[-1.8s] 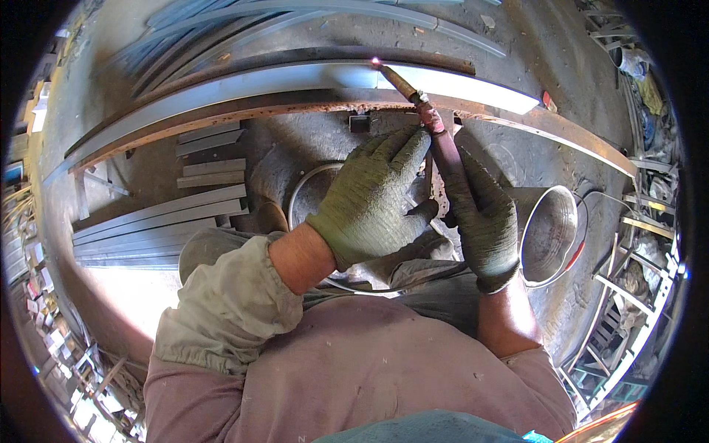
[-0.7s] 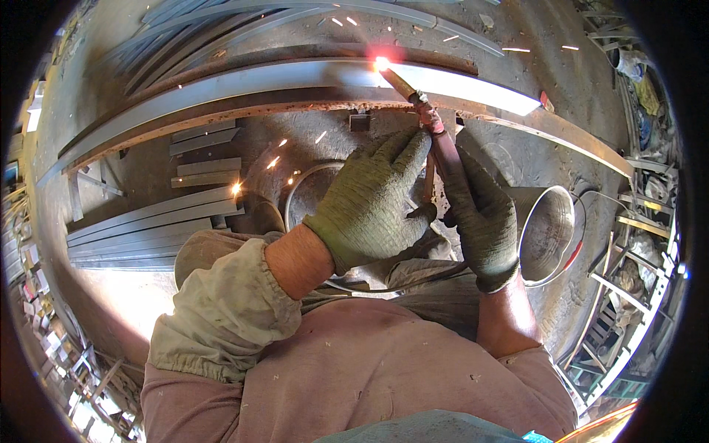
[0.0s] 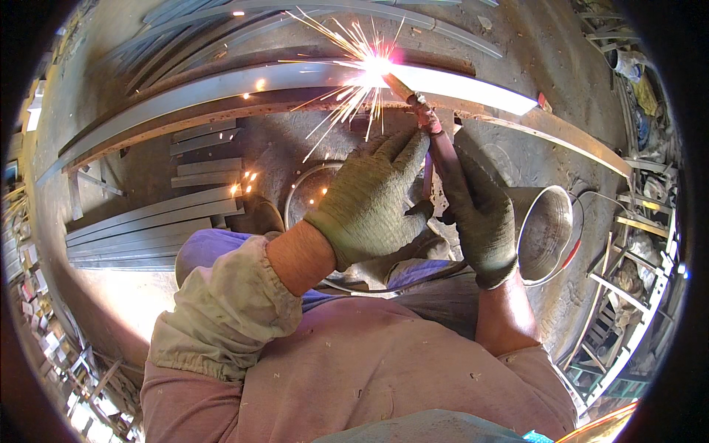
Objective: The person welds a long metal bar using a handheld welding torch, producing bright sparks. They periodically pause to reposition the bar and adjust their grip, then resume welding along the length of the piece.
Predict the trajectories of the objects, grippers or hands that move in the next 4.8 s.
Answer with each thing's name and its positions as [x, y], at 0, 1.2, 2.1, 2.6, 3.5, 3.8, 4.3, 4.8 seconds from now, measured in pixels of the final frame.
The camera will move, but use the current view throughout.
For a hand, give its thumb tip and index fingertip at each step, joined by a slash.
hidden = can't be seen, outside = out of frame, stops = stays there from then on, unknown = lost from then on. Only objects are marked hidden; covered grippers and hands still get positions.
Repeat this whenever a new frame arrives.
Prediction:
left hand: [423, 203]/[430, 126] [421, 207]/[424, 132] [424, 211]/[428, 134] [420, 212]/[426, 136] [420, 214]/[425, 140] [420, 214]/[423, 142] [420, 213]/[421, 143] [420, 214]/[427, 139]

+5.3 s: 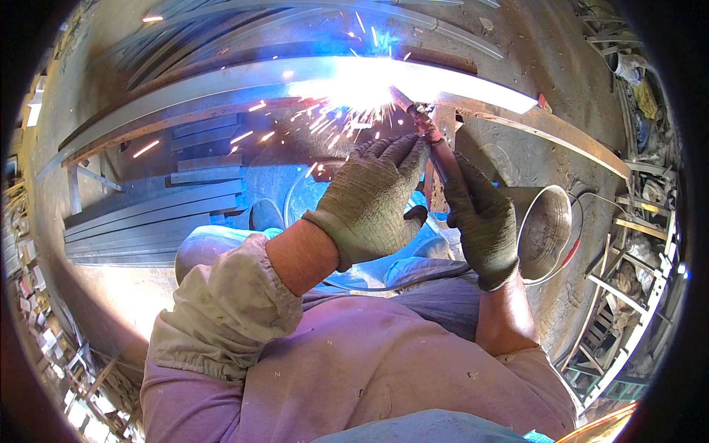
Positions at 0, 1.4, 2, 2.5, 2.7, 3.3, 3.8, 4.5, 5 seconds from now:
welding torch with red handle: [430, 132] [477, 115] [470, 112] [471, 113] [472, 112] [455, 114] [442, 120] [437, 116] [436, 116]
left hand: [419, 209]/[424, 135] [266, 94]/[258, 65] [282, 100]/[274, 57] [275, 87]/[280, 50] [277, 85]/[282, 48] [278, 84]/[285, 48] [372, 150]/[369, 77] [429, 211]/[431, 131] [431, 212]/[434, 133]
right hand: [449, 180]/[446, 158] [488, 160]/[468, 148] [481, 158]/[462, 149] [481, 157]/[463, 151] [482, 158]/[463, 150] [465, 162]/[459, 146] [457, 167]/[452, 153] [450, 161]/[446, 145] [451, 158]/[446, 144]

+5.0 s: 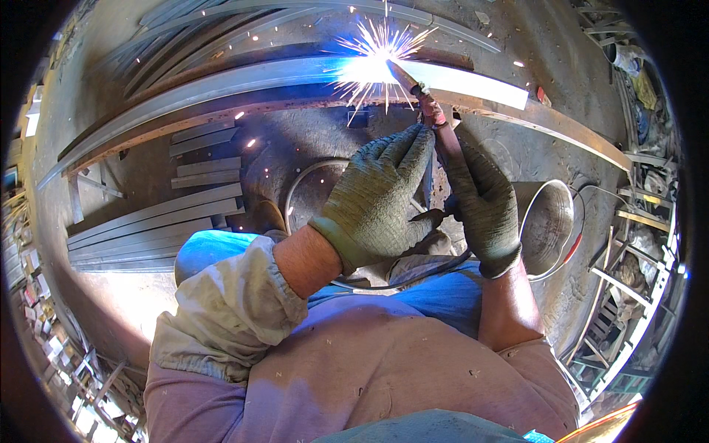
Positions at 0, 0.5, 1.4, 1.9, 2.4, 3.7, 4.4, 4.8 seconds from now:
welding torch with red handle: [434, 115] [435, 116] [436, 119] [434, 120] [435, 123] [434, 124] [433, 127] [433, 130]
right hand: [450, 158]/[445, 143] [450, 160]/[444, 148] [451, 162]/[445, 147] [452, 161]/[445, 148] [452, 163]/[446, 149] [450, 165]/[442, 158] stops

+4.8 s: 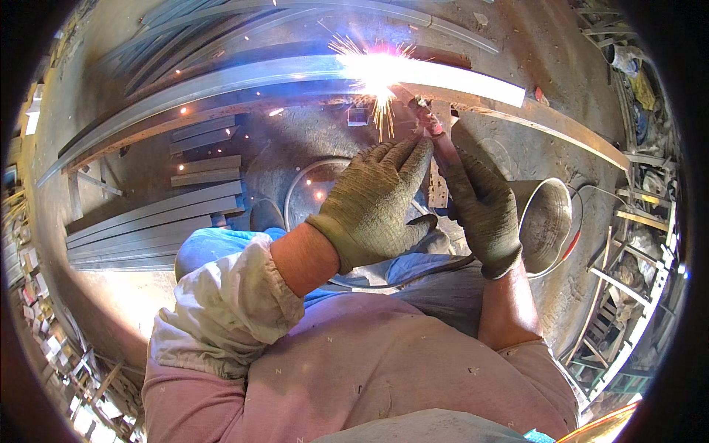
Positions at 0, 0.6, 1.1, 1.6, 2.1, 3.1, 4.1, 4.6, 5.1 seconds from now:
welding torch with red handle: [432, 125] [431, 126] [425, 113] [439, 124] [446, 148] hidden [458, 211] [462, 213] [516, 223]
left hand: [429, 218]/[426, 140] [427, 218]/[426, 139] [433, 212]/[438, 158] [421, 218]/[417, 188] [380, 236]/[373, 206] [263, 213]/[258, 186] [221, 226]/[209, 193] [247, 220]/[234, 185] [250, 148]/[231, 97]
right hand: [449, 164]/[441, 155] [447, 165]/[440, 155] [457, 166]/[450, 150] [466, 162]/[460, 127] [474, 161]/[464, 131] [562, 192]/[558, 170] [450, 216]/[460, 214] [452, 214]/[462, 215] [519, 225]/[514, 222]

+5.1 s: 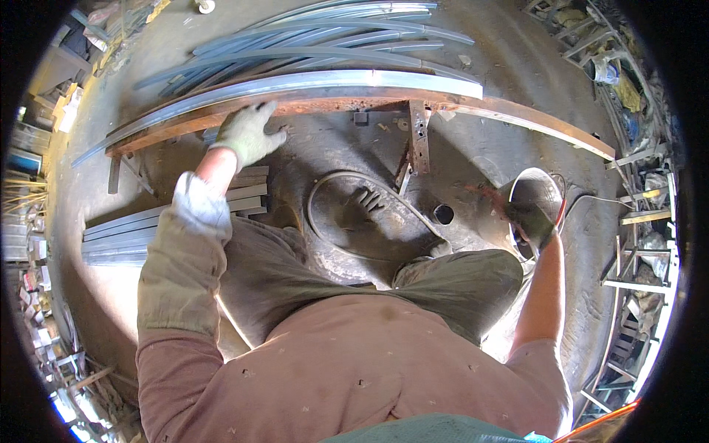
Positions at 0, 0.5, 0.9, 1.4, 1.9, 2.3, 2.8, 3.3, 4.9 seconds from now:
welding torch with red handle: [504, 208] [558, 100] [502, 102] [496, 108] [475, 110] [425, 108] [407, 104] [406, 100] [408, 97]
left hand: [278, 135]/[267, 101] [275, 83]/[279, 71] [277, 93]/[277, 77] [275, 94]/[278, 77] [281, 94]/[274, 59] [410, 168]/[403, 109] [420, 160]/[407, 102] [418, 152]/[403, 100] [419, 153]/[406, 92]
right hand: [506, 207]/[503, 210] [559, 145]/[544, 133] [507, 132]/[500, 129] [503, 138]/[495, 135] [482, 143]/[479, 135] [438, 133]/[438, 130] [422, 130]/[422, 128] [419, 123]/[420, 122] [426, 122]/[424, 119]

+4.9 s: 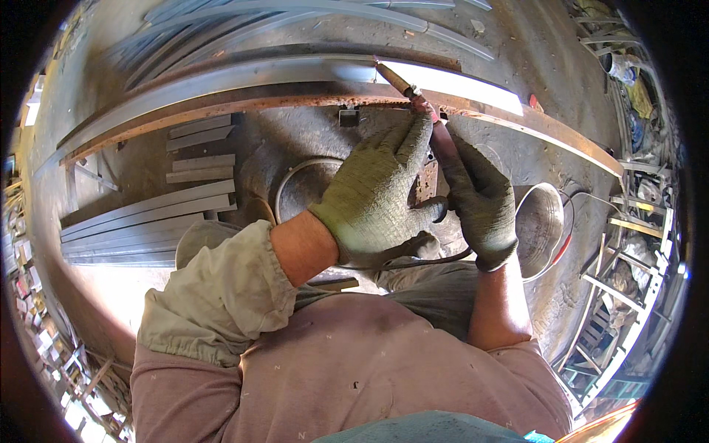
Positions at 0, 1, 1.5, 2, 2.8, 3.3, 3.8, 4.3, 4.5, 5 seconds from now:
right hand: [447, 156]/[442, 142] [441, 151]/[434, 132] [442, 151]/[434, 130] [440, 155]/[434, 137] [442, 152]/[433, 137] [440, 154]/[435, 141] [441, 155]/[436, 131] [441, 153]/[435, 138] stops

